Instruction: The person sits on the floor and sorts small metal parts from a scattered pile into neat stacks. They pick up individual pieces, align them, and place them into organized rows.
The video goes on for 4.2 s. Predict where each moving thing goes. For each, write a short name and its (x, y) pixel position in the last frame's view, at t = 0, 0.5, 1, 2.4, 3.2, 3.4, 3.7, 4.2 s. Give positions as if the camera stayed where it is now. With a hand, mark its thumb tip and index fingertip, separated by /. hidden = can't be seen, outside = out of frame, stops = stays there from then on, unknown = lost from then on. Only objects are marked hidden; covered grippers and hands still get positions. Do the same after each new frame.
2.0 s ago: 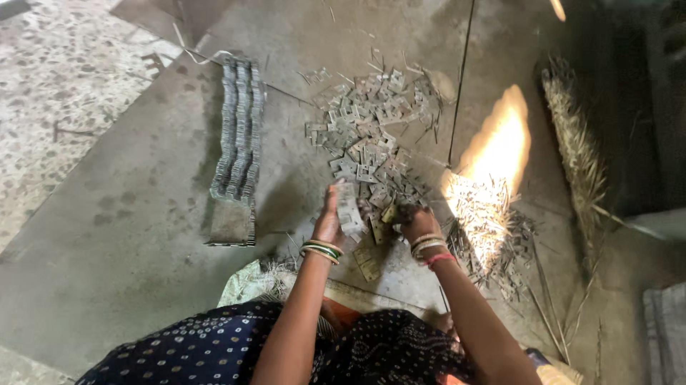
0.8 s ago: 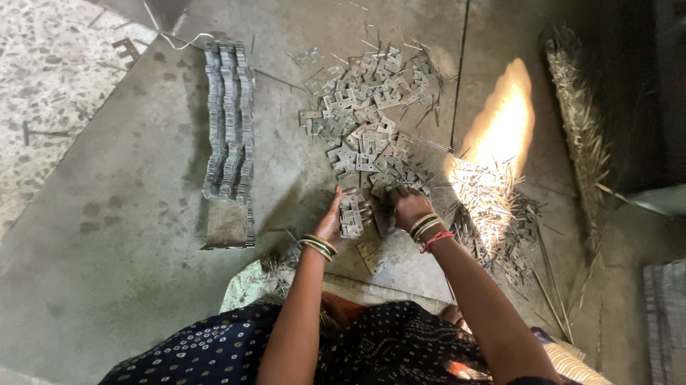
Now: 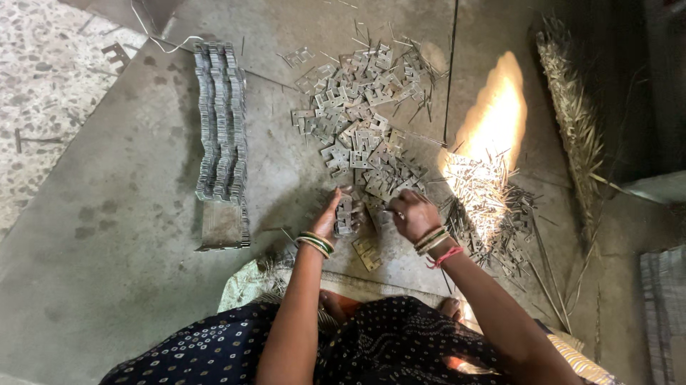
stack of E-shaped metal plates: (345, 215) (340, 215) (343, 216) (347, 219) (336, 208) (330, 211) (331, 211) (328, 217)
left hand: (338, 186)/(354, 193) (325, 184)/(347, 195) (327, 187)/(350, 197) (342, 193)/(345, 188) (317, 183)/(334, 184) (320, 188)/(332, 189) (310, 183)/(339, 191) (310, 185)/(331, 197)
right hand: (394, 213)/(391, 205) (383, 221)/(386, 212) (385, 200)/(383, 184) (382, 217)/(374, 205) (397, 223)/(390, 208) (380, 212)/(372, 207) (371, 220)/(352, 204) (376, 220)/(372, 213)

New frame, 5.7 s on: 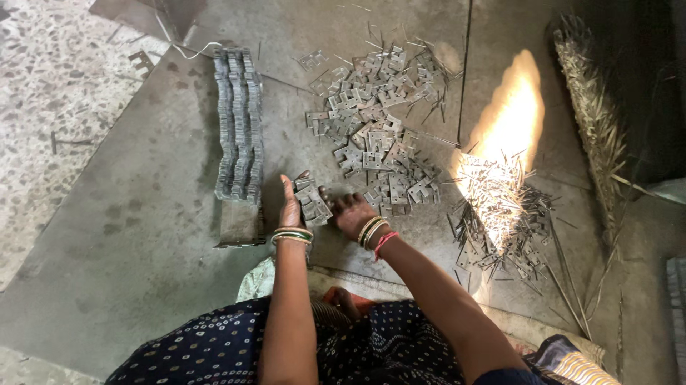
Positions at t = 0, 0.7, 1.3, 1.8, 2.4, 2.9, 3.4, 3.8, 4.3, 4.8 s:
stack of E-shaped metal plates: (311, 200) (325, 206) (342, 213) (346, 217) (352, 224) (365, 221) (365, 215) (359, 212) (357, 215) (362, 217)
left hand: (281, 177)/(308, 176) (300, 180)/(328, 185) (324, 182)/(340, 189) (333, 188)/(343, 193) (334, 192)/(356, 200) (355, 196)/(364, 200) (377, 208)/(368, 196) (370, 208)/(362, 190) stops
right hand: (344, 220)/(335, 207) (356, 234)/(349, 217) (366, 249)/(369, 227) (383, 219)/(384, 212) (435, 199)/(435, 185) (456, 199)/(452, 183) (416, 210)/(409, 199) (408, 207)/(401, 199) (440, 208)/(429, 185) (443, 210)/(432, 192)

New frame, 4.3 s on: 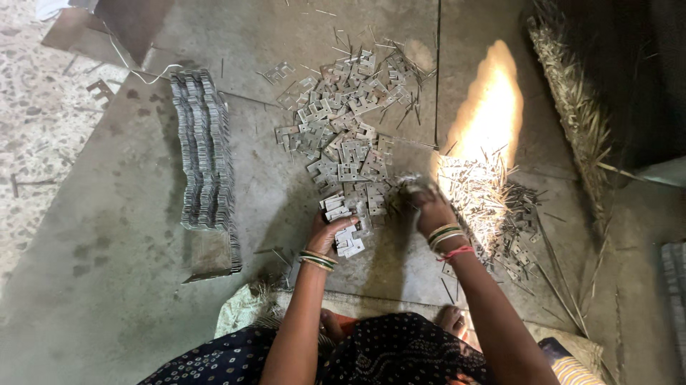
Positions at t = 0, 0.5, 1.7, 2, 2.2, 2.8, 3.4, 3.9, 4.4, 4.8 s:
left hand: (353, 220)/(346, 202) (354, 222)/(347, 203) (328, 197)/(353, 201) (323, 198)/(336, 199) (326, 199)/(343, 204) (333, 202)/(337, 198) (335, 206)/(344, 203) (318, 200)/(342, 200) (341, 211)/(340, 200) (340, 209)/(342, 204)
right hand: (427, 209)/(415, 186) (431, 210)/(419, 193) (373, 216)/(366, 203) (416, 215)/(416, 199) (420, 214)/(421, 203) (376, 223)/(385, 207) (403, 203)/(383, 186) (408, 213)/(397, 194) (405, 202)/(405, 192) (376, 207)/(390, 196)

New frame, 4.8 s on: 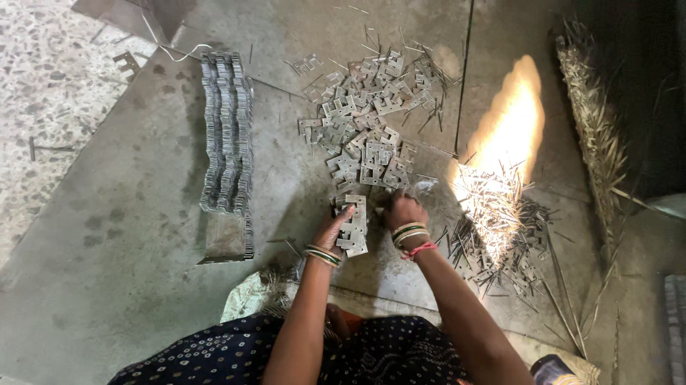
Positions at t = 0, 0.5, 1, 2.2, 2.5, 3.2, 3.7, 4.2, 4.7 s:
stack of E-shaped metal plates: (353, 225) (352, 222) (345, 220) (309, 214) (291, 215) (311, 213) (325, 217) (339, 220) (343, 218)
handful of loose grey metal plates: hidden hidden hidden hidden hidden (379, 165) (371, 162) (396, 209) (394, 209)
left hand: (351, 208)/(353, 202) (346, 205)/(350, 197) (342, 200)/(342, 192) (290, 187)/(305, 192) (280, 188)/(287, 188) (309, 190)/(314, 194) (326, 209)/(326, 202) (341, 206)/(339, 199) (342, 203)/(341, 197)
right hand: (385, 209)/(400, 200) (395, 219)/(395, 204) (401, 223)/(395, 214) (361, 213)/(347, 199) (320, 249)/(308, 240) (465, 228)/(463, 223) (385, 165)/(374, 143) (399, 203)/(399, 185) (402, 206)/(401, 187)

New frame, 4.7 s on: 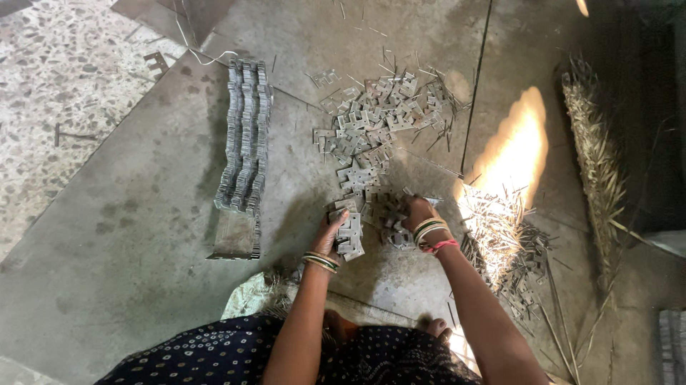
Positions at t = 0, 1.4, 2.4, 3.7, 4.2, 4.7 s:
handful of loose grey metal plates: (397, 225) (391, 211) (391, 211) hidden hidden hidden
right hand: (404, 222)/(404, 203) (409, 240)/(402, 225) (441, 216)/(447, 209) (404, 218)/(404, 202) (429, 230)/(436, 220) (402, 225)/(417, 227)

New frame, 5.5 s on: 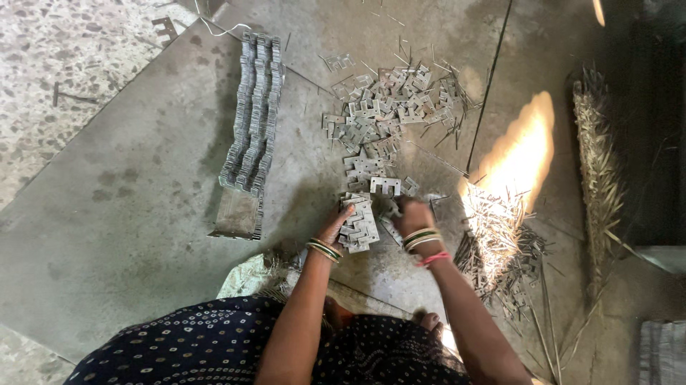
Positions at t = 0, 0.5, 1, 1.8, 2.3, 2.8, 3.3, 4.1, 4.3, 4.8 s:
stack of E-shaped metal plates: (358, 221) (355, 224) (351, 219) (353, 217) (352, 213) (354, 205) (362, 201) (351, 216) (350, 225) (329, 240)
left hand: (353, 207)/(358, 199) (345, 203)/(354, 199) (344, 204)/(348, 198) (343, 201)/(348, 194) (350, 199)/(351, 186) (361, 191)/(353, 178) (352, 186)/(352, 175) (365, 216)/(359, 198) (357, 240)/(352, 209) (346, 211)/(337, 211)
right hand: (393, 218)/(400, 208) (402, 218)/(400, 200) (405, 229)/(403, 219) (408, 235)/(414, 229) (364, 217)/(379, 210) (361, 219)/(373, 207) (392, 202)/(393, 198) (371, 227)/(377, 200) (365, 242)/(387, 207) (336, 256)/(348, 222)

